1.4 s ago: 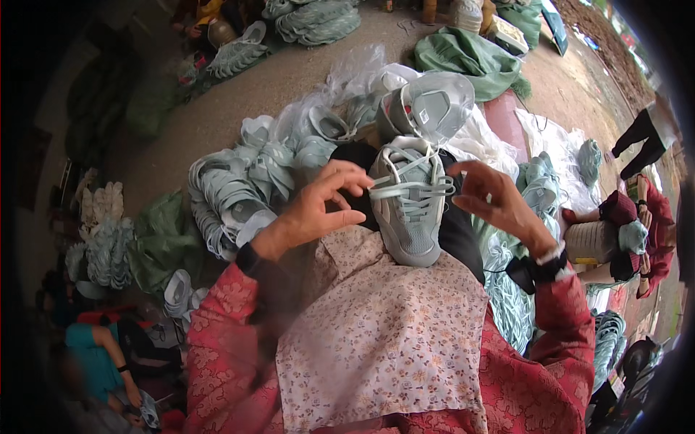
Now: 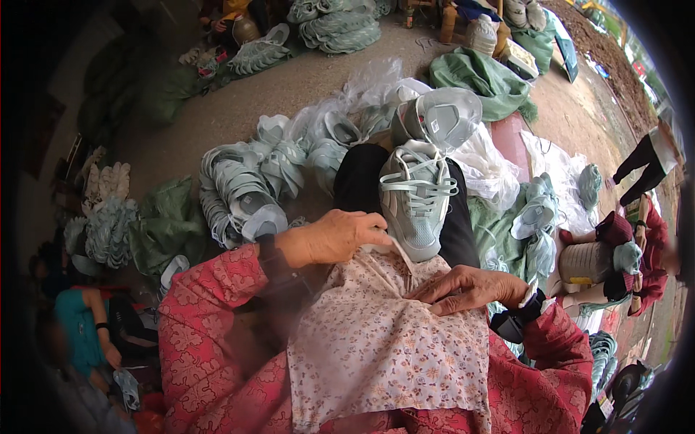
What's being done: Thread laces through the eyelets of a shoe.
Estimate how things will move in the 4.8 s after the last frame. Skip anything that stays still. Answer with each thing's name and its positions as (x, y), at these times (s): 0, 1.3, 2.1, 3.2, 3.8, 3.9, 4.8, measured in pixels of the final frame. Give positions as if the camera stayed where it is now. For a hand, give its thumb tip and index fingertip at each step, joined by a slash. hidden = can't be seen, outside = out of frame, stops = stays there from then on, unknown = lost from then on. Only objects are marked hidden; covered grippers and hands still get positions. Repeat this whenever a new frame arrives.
crumpled white tissue: hidden (409, 235) (422, 219) hidden (381, 196) (374, 207) hidden
left hand: (357, 243)/(382, 243) (395, 251)/(386, 247) (400, 212)/(398, 198) outside (399, 236)/(387, 167) (394, 239)/(391, 183) (359, 245)/(360, 240)
right hand: (435, 316)/(415, 309) (424, 234)/(421, 231) (451, 224)/(453, 221) outside (407, 206)/(431, 184) (407, 217)/(408, 206) (381, 261)/(372, 256)

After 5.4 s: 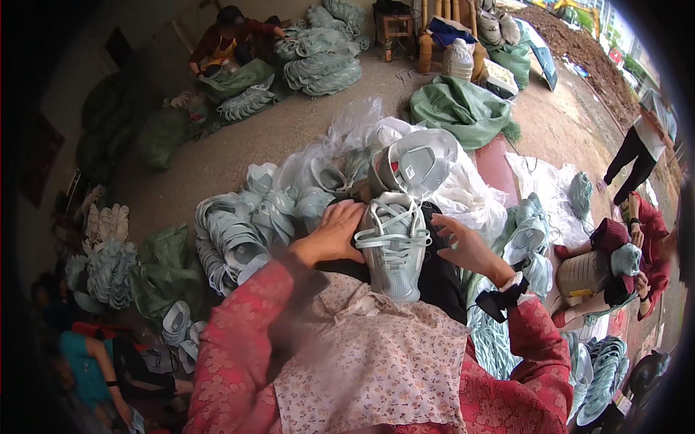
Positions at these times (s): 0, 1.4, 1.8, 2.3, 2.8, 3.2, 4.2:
laced pale blue shoe upper: (395, 245) (448, 147) (436, 153) (440, 155) (435, 167) (441, 185) (431, 169)
stack of laced shoe uppers: (410, 164) hidden (398, 171) (397, 167) (389, 176) (395, 173) (401, 171)
pale blue shoe upper with white stripes: hidden (400, 233) (400, 233) (399, 237) (405, 245) (398, 251) (400, 241)
left hand: (361, 253)/(366, 207) (405, 159)/(405, 163) (391, 186)/(382, 180) (401, 223)/(386, 209) (413, 232)/(399, 213) (396, 220)/(390, 224) (410, 242)/(410, 218)
right hand: (444, 256)/(435, 217) (446, 162)/(446, 165) (437, 177)/(434, 183) (430, 188)/(440, 169) (402, 185)/(404, 188) (411, 203)/(405, 199) (421, 169)/(409, 149)

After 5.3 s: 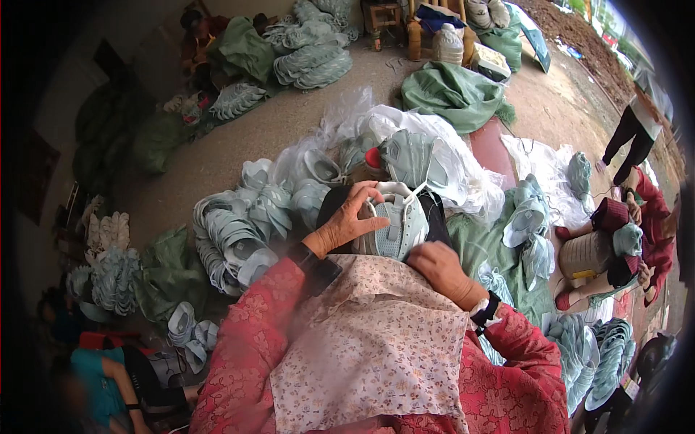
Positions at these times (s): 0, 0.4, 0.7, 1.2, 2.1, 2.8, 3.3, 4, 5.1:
pale blue shoe upper with white stripes: (392, 225) (390, 224) (397, 235) (398, 232) (407, 230) (403, 231) stops
pale blue shoelace: hidden hidden hidden hidden (499, 288) (502, 293) (538, 197) (380, 249) (400, 269)
left hand: (386, 221)/(382, 198) (384, 220)/(385, 203) (394, 216)/(389, 206) (374, 219)/(374, 194) (383, 239)/(389, 217) (372, 242)/(376, 225) (483, 218)/(494, 158) (194, 252)/(206, 279) (250, 208)/(261, 204)
right hand: (415, 272)/(409, 261) (405, 278)/(394, 262) (425, 339)/(400, 321) (492, 297)/(489, 294) (513, 256)/(511, 262) (506, 286)/(506, 293) (562, 115)/(517, 100) (585, 225)/(585, 211) (593, 283)/(594, 274)

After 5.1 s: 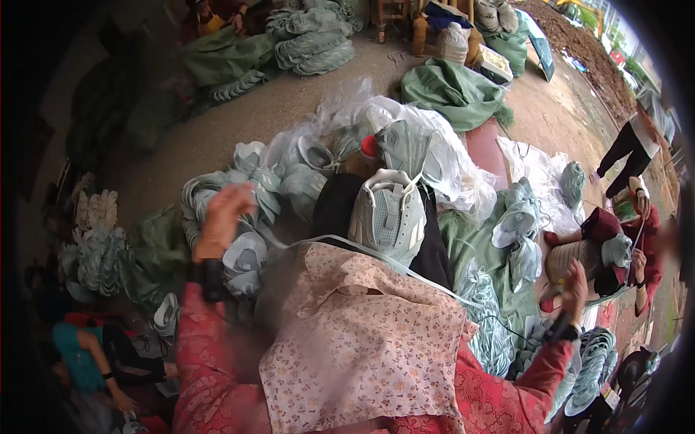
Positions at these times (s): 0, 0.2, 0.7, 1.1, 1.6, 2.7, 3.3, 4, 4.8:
pale blue shoelace: (386, 260) (383, 265) (382, 257) (382, 257) (379, 249) (384, 251) (380, 245) (380, 246) (361, 242)
left hand: (237, 195)/(249, 191) (347, 229)/(353, 226) (376, 248)/(378, 243) (376, 248)/(378, 243) (378, 248)/(380, 243) (377, 252)/(376, 246) (375, 251)/(379, 240) (373, 253)/(373, 240) (233, 217)/(229, 215)
right hand: (589, 285)/(590, 276) (470, 232)/(465, 231) (399, 255)/(400, 250) (399, 258)/(400, 251) (392, 265)/(390, 258) (396, 264)/(395, 257) (394, 255)/(393, 246) (393, 255)/(393, 247) (422, 278)/(429, 276)

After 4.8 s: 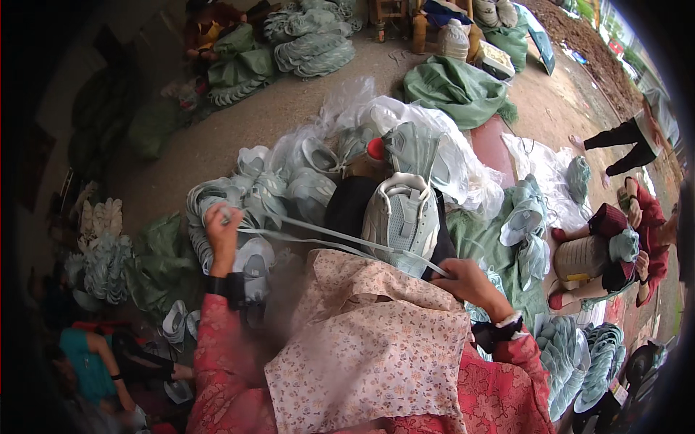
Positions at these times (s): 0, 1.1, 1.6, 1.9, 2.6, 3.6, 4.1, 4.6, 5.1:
pale blue shoelace: (375, 245) (395, 251) (395, 251) (390, 250) (396, 252) (422, 245) (426, 243) (428, 251) (411, 244)
left hand: (241, 217)/(236, 215) (190, 230)/(189, 238) (123, 266)/(120, 268) (149, 209)/(140, 199) (373, 238)/(369, 240) (415, 247)/(410, 242) (417, 243)/(417, 239) (420, 243)/(425, 240) (393, 178)/(395, 180)
right hand: (435, 281)/(441, 279) (612, 317)/(614, 306) (587, 302)/(587, 294) (558, 303)/(559, 295) (421, 257)/(422, 264) (420, 258)/(420, 229) (429, 248)/(436, 237) stops

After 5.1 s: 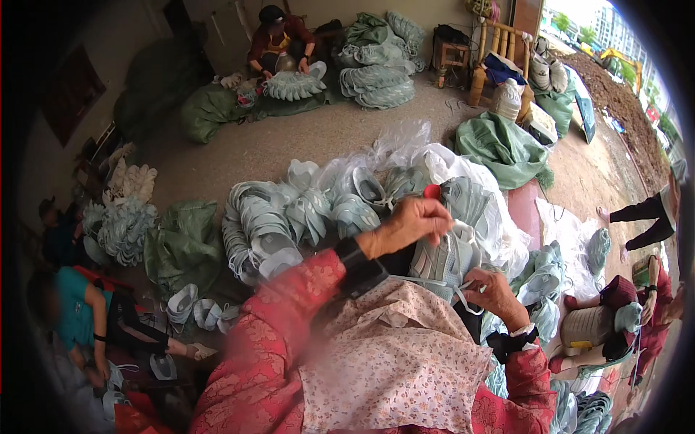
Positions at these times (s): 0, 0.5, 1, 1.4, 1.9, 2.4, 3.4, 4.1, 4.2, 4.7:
pale blue shoelace: (447, 285) (445, 285) (436, 285) (442, 287) (434, 285) hidden hidden (425, 287) (424, 285) (424, 277)
left hand: (446, 223)/(446, 226) (429, 281)/(432, 279) (416, 267)/(416, 268) (417, 286)/(411, 286) (419, 281)/(414, 281) (425, 275)/(439, 262) (421, 287)/(422, 280) (418, 286)/(414, 282) stops
right hand: (463, 296)/(467, 285) (460, 298)/(457, 278) (456, 290)/(452, 288) (508, 267)/(496, 269) (453, 285)/(452, 279) (438, 287)/(435, 284) (440, 284)/(435, 277) (438, 289)/(431, 285) (437, 290)/(430, 287) (433, 282)/(427, 280)

